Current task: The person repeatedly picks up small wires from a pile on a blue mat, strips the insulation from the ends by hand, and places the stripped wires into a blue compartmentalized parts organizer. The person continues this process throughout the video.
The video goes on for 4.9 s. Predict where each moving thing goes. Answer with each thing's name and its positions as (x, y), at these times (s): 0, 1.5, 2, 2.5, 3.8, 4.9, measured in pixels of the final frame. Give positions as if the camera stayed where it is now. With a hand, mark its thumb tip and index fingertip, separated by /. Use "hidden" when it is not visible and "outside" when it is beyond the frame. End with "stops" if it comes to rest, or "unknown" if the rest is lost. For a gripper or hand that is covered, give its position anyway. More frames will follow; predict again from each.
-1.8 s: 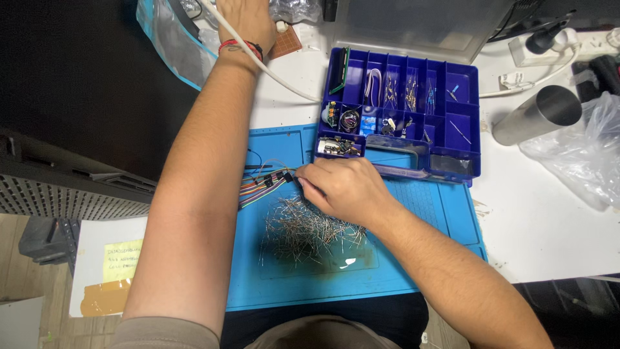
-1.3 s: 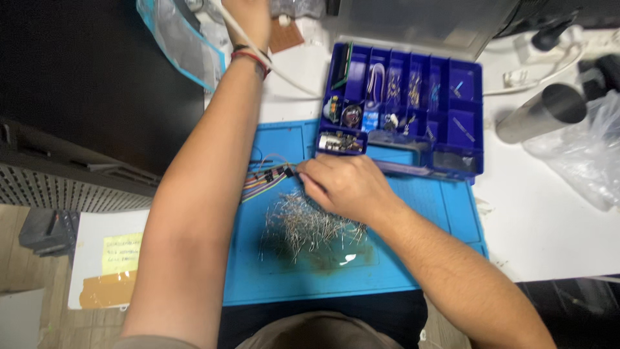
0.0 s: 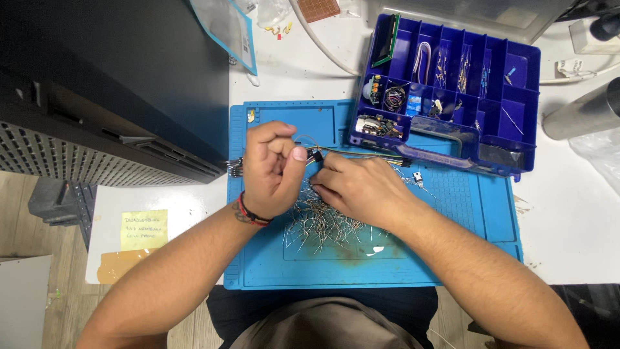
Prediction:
left hand: (295, 146)/(290, 127) (335, 159)/(343, 159) (335, 157)/(341, 157) (340, 162)/(345, 162) (340, 160)/(345, 153) (338, 159)/(339, 157)
right hand: (316, 188)/(323, 187) (347, 158)/(349, 161) (344, 158)/(348, 159) (347, 162)/(350, 166) (346, 155)/(349, 158) (350, 150)/(346, 152)

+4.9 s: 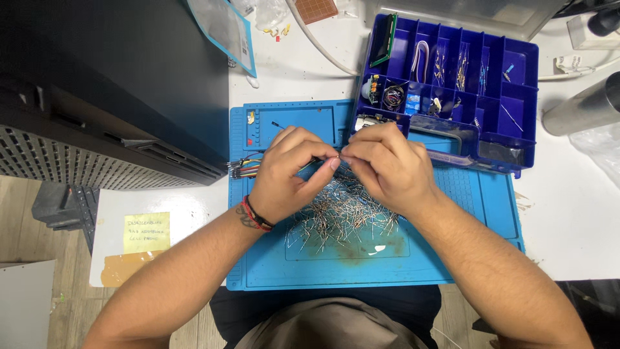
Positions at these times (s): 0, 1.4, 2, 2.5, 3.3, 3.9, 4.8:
left hand: (337, 159)/(337, 156) (334, 159)/(340, 157) (335, 161)/(342, 156) (332, 157)/(339, 155) (335, 162)/(344, 157) (338, 159)/(341, 147) (302, 167)/(329, 168)
right hand: (348, 149)/(345, 151) (347, 152)/(342, 150) (345, 158)/(341, 161) (369, 147)/(364, 145) (353, 155)/(351, 159) (400, 127)/(398, 134) (467, 62)/(468, 52)

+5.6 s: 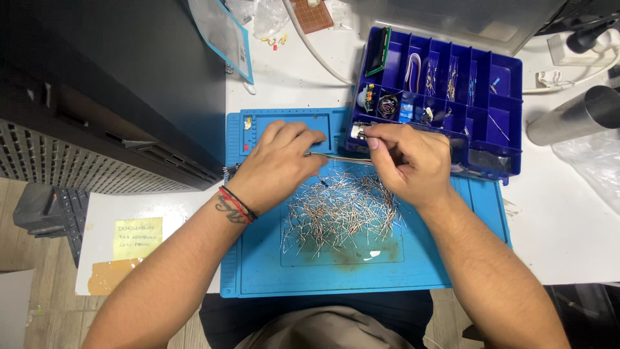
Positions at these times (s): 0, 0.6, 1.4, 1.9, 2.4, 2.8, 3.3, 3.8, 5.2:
small blue resistor with thin wire leads: hidden hidden hidden (334, 177) (341, 176) (333, 169) (341, 170) stops
left hand: (318, 168)/(318, 163) (311, 148)/(315, 143) (296, 142)/(310, 133) (324, 181)/(347, 159) (335, 181)/(341, 174) (328, 169)/(328, 169) (335, 173)/(336, 163) (331, 169)/(339, 169) (333, 170)/(337, 170)
right hand: (374, 135)/(367, 133) (348, 182)/(351, 179) (339, 185)/(339, 186) (344, 176)/(344, 177) (346, 171)/(342, 172) (338, 170)/(337, 167) (346, 165)/(346, 169) (343, 169)/(346, 172) (343, 162)/(339, 164)

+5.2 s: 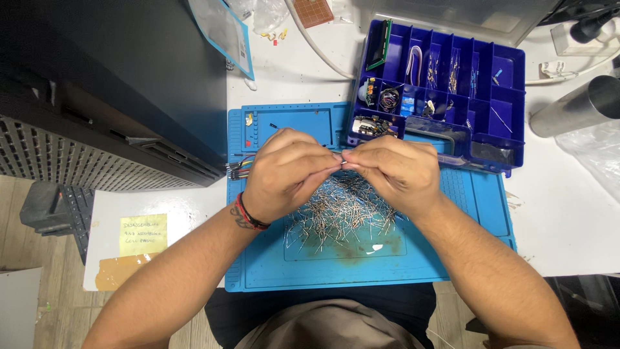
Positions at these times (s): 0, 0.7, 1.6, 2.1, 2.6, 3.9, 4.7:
left hand: (335, 164)/(339, 165) (334, 159)/(337, 160) (334, 160)/(339, 160) (332, 160)/(335, 159) (332, 164)/(338, 165) (331, 156)/(337, 152) (334, 160)/(338, 156)
right hand: (345, 156)/(341, 159) (344, 156)/(343, 156) (345, 157)/(347, 156) (341, 163)/(345, 160) (343, 165)/(341, 167) (347, 160)/(351, 138) (335, 171)/(341, 135)

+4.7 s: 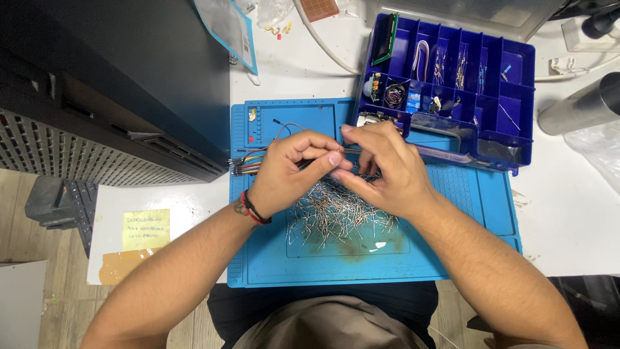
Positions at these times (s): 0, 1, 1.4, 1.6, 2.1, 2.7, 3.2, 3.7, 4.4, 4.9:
left hand: (338, 156)/(342, 152) (328, 144)/(332, 136) (328, 144)/(333, 137) (328, 144)/(333, 139) (335, 169)/(350, 166) (333, 165)/(325, 168) (335, 159)/(335, 162) (345, 164)/(346, 152) (339, 156)/(345, 156) (342, 156)/(346, 149)
right hand: (338, 168)/(346, 131) (450, 83)/(481, 28) (447, 82)/(474, 30) (455, 77)/(489, 21) (409, 96)/(446, 132) (368, 131)/(403, 161) (342, 171)/(348, 152) (349, 153)/(354, 155) stops

